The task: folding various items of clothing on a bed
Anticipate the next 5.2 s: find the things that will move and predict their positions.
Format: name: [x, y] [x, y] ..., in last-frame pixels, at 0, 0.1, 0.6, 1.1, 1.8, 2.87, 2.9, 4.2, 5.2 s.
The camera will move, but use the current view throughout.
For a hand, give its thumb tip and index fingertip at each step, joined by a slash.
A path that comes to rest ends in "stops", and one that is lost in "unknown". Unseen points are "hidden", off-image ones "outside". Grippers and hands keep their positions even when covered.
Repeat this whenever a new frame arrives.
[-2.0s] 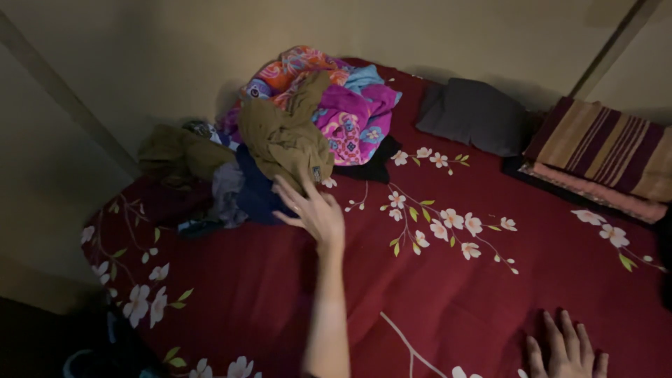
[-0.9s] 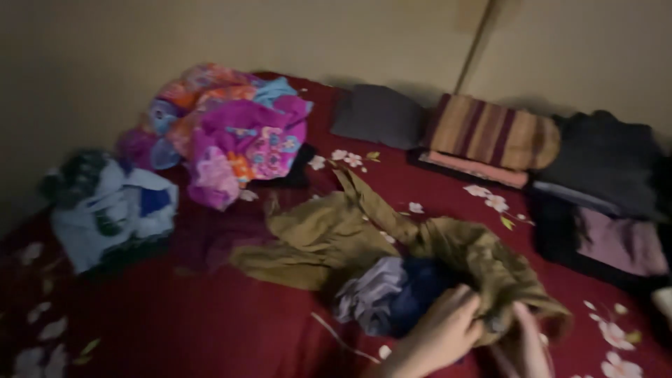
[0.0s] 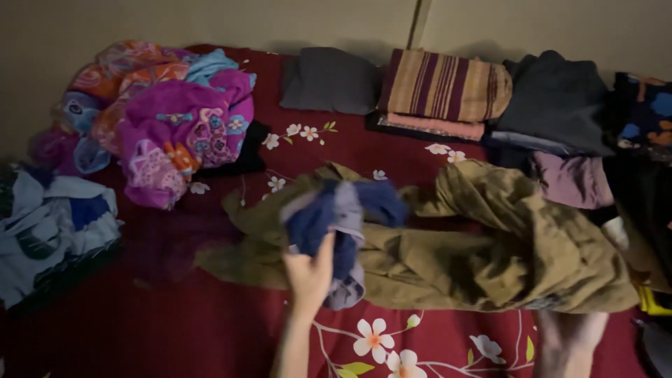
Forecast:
olive green shirt: [452, 252] [454, 253] [429, 264] [429, 264] [429, 264] [197, 183] [199, 177] [218, 171] [230, 168]
navy blue underwear: [331, 215] [306, 222] [346, 224] [358, 226] [534, 254] [472, 246] [469, 247] [427, 250] [398, 227]
gray underwear: [346, 252] [335, 257] [329, 287] [338, 282] [482, 290] [498, 247] [488, 244] [391, 240] [439, 277]
left hand: [332, 233]/[322, 211] [316, 226]/[302, 203] [335, 229]/[307, 189] [338, 238]/[344, 216] [417, 305]/[422, 237] [112, 145]/[67, 146] [112, 143]/[62, 142] [327, 204]/[317, 176] [357, 220]/[363, 216]
right hand: [606, 275]/[582, 244] [599, 276]/[587, 256] [499, 264]/[501, 246] [443, 276]/[458, 244] [496, 275]/[553, 226] [465, 275]/[512, 228] [463, 272]/[506, 225] [453, 269]/[456, 242] [443, 299]/[458, 256]

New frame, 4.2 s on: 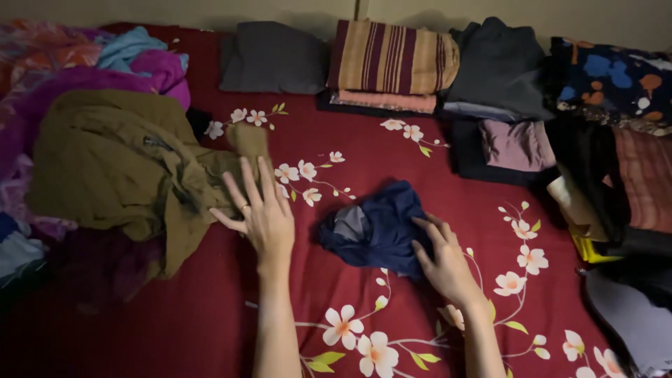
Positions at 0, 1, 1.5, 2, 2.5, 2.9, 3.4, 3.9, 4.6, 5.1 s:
navy blue underwear: [386, 229] [358, 208] [196, 179] [213, 188] stops
gray underwear: [350, 223] [396, 255] [374, 241] [419, 249] [395, 248] [391, 253] [407, 272] [423, 212] [398, 251] [393, 237]
left hand: [281, 191]/[266, 162] [316, 205]/[323, 200] [258, 198]/[219, 174] [390, 252]/[389, 238] [331, 201]/[328, 201] [376, 214]/[369, 193] [350, 231]/[343, 225] [321, 209]/[323, 192] [366, 250]/[360, 221] [383, 218]/[382, 197]
right hand: [414, 243]/[415, 217] [406, 274]/[417, 230] [408, 274]/[409, 245] [487, 236]/[486, 228] [494, 230]/[493, 215] [458, 234]/[468, 224] [510, 278]/[497, 278] [529, 242]/[538, 235] [408, 283]/[416, 247] [416, 263]/[413, 229]

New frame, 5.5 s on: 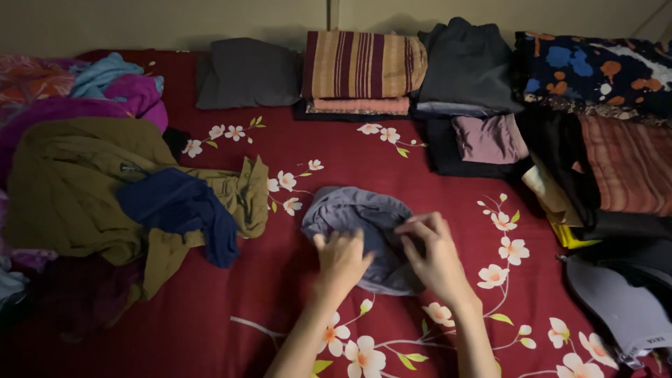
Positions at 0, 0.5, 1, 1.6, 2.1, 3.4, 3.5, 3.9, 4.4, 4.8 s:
gray underwear: [368, 233] [372, 230] [374, 224] [393, 270] [381, 235] [401, 256] [391, 260] [380, 235] [365, 224] [372, 286]
left hand: [369, 245]/[358, 233] [383, 254]/[367, 251] [342, 241]/[318, 177] [279, 250]/[300, 242] [312, 227]/[306, 214] [283, 235]/[291, 242] [285, 261]/[281, 263] [306, 213]/[304, 205] [285, 253]/[285, 248] [311, 295]/[308, 264]
right hand: [404, 245]/[400, 227] [397, 249]/[401, 243] [437, 253]/[440, 225] [504, 236]/[489, 218] [468, 231]/[480, 224] [519, 237]/[515, 226] [508, 248]/[503, 243] [483, 225]/[484, 216] [457, 258]/[452, 245] [454, 283]/[439, 253]

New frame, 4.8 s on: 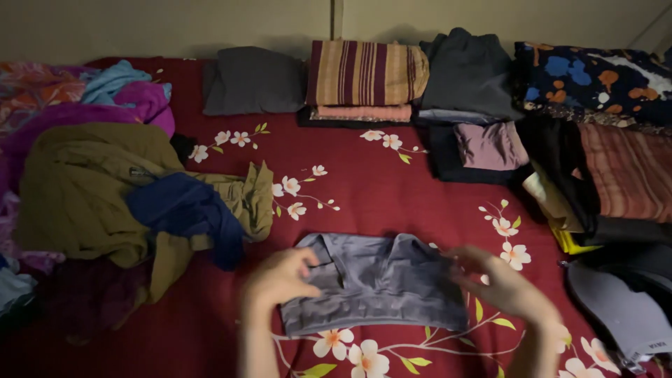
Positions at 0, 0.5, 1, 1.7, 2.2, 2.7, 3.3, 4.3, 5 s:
gray underwear: [375, 286] [371, 275] [376, 271] [373, 270] [376, 255] [370, 253] [408, 177] [369, 253] [374, 257]
left hand: [315, 294]/[312, 264] [347, 218]/[345, 214] [328, 229]/[322, 224] [361, 206]/[357, 203] [344, 218]/[329, 198] [293, 291]/[279, 268] [291, 171]/[292, 159] [349, 267]/[340, 240] [362, 234]/[348, 207]
right hand: [457, 283]/[441, 254] [400, 241]/[402, 233] [430, 246]/[434, 241] [446, 250]/[451, 234] [458, 249]/[473, 250] [453, 296]/[445, 281] [505, 216]/[505, 204] [389, 275]/[381, 251] [402, 243]/[409, 214]

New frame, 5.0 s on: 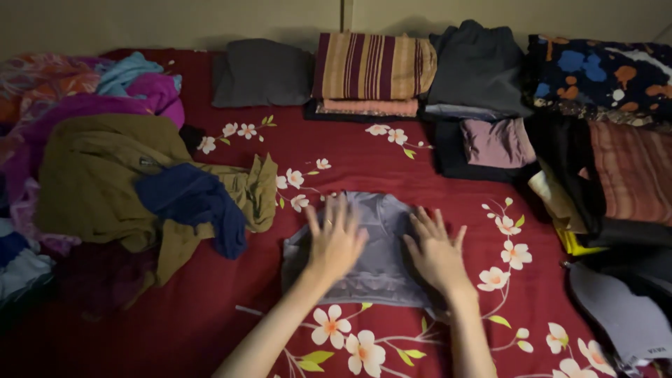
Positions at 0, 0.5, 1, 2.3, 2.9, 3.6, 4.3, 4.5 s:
gray underwear: [378, 252] [373, 242] [374, 257] [383, 234] [394, 281] [396, 249] [389, 235] [381, 251]
left hand: [366, 229]/[353, 202] [339, 278]/[344, 268] [291, 269]/[289, 267] [399, 214]/[384, 215] [371, 235]/[366, 206] [376, 237]/[366, 224] [351, 249]/[372, 239] [335, 265]/[364, 256]
right hand: [406, 239]/[414, 211] [405, 303]/[392, 254] [471, 264]/[463, 265] [441, 236]/[452, 243] [410, 248]/[410, 212] [432, 236]/[431, 233] [417, 247]/[418, 237] [415, 281]/[399, 272]

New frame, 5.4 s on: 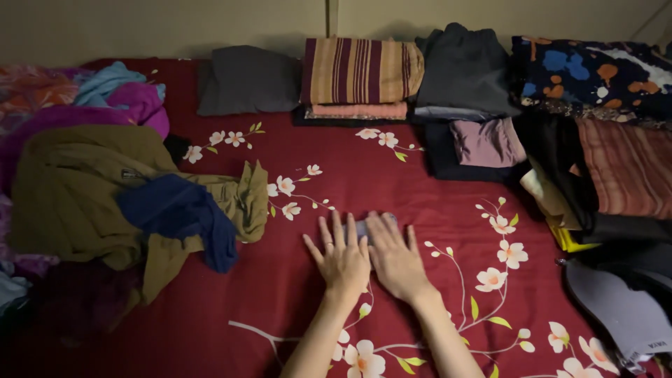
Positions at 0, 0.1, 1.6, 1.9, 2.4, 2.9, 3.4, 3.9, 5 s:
navy blue underwear: [182, 213] [182, 213] [182, 213] [182, 213] [182, 213] [182, 213] [182, 213] [243, 182] [382, 226]
gray underwear: [370, 231] [364, 239] [493, 182] [492, 135] stops
left hand: [362, 238]/[347, 212] [357, 233]/[330, 218] [359, 234]/[361, 225] [359, 236]/[361, 230] [359, 230]/[352, 213] [350, 225]/[332, 199] [317, 210]/[295, 194] [307, 204]/[301, 202] [369, 245]/[361, 239]
right hand: [372, 248]/[370, 216] [370, 245]/[384, 212] [504, 188]/[508, 169] [468, 146]/[478, 129] [406, 214]/[409, 181] [382, 239]/[387, 210] [384, 238]/[389, 209] [388, 236]/[388, 209] [427, 241]/[430, 219]

